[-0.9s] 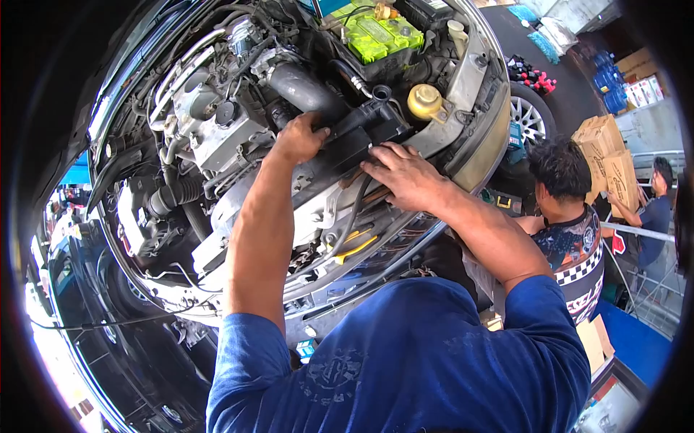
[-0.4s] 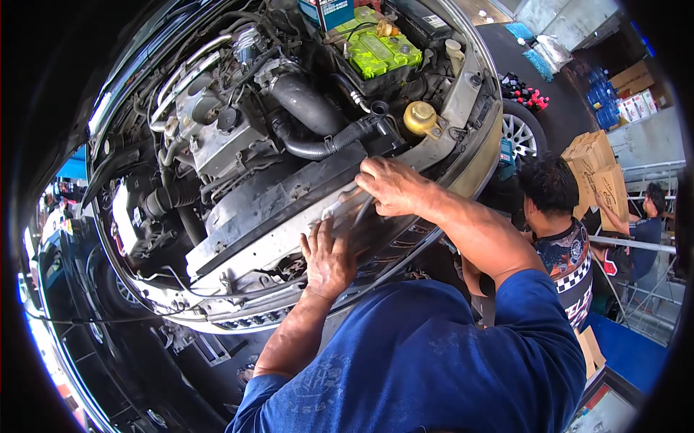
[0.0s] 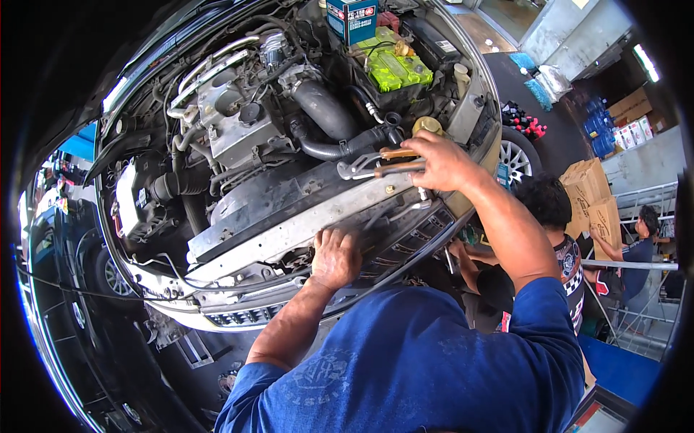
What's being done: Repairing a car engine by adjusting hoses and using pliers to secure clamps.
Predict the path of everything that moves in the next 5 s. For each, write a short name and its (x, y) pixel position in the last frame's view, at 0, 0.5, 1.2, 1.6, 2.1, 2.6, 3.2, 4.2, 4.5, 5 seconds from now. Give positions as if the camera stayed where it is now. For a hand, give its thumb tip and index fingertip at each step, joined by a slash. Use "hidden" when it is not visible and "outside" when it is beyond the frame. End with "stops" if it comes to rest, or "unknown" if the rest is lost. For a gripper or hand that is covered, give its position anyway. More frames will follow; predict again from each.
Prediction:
slip-joint pliers with brown handles: (380, 165) (364, 118) (351, 98) (346, 109) (345, 109) (348, 111) (350, 111) (338, 111) (337, 112) (327, 121)
left hand: (354, 250)/(355, 230) (371, 131)/(372, 108) (344, 69)/(346, 67) (345, 81)/(345, 72) (349, 87)/(346, 74) (347, 89)/(344, 76) (347, 89)/(340, 74) (354, 172)/(345, 165) (357, 170)/(347, 167) (365, 172)/(350, 159)
right hand: (413, 175)/(409, 146) (373, 131)/(390, 126) (346, 90)/(357, 98) (339, 101)/(343, 107) (330, 109)/(337, 115) (329, 108)/(349, 59) (327, 102)/(348, 60) (316, 96)/(316, 70) (313, 96)/(305, 79) (308, 104)/(297, 92)

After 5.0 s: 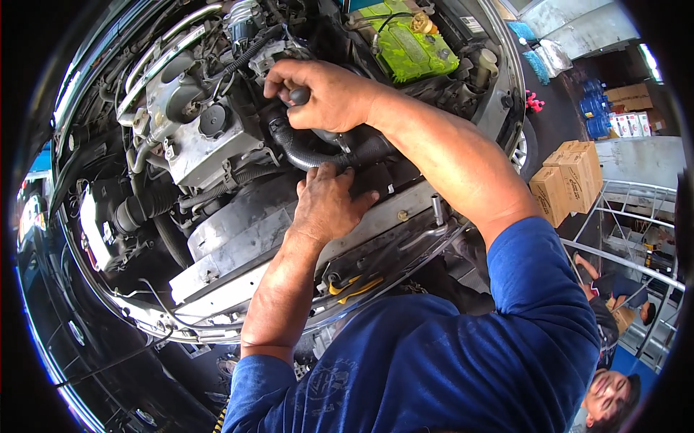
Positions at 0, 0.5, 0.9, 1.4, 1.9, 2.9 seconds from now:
slip-joint pliers with brown handles: (317, 117) (307, 122) (241, 121) hidden hidden (275, 208)
left hand: (371, 195)/(349, 172) (351, 171)/(327, 146) (351, 163)/(334, 146) (302, 134)/(300, 129) (288, 196)/(282, 167) (243, 240)/(239, 221)
right hand: (294, 110)/(276, 92) (294, 117)/(275, 100) (270, 123)/(248, 105) (230, 126)/(215, 78) (245, 200)/(227, 119) (404, 298)/(418, 276)

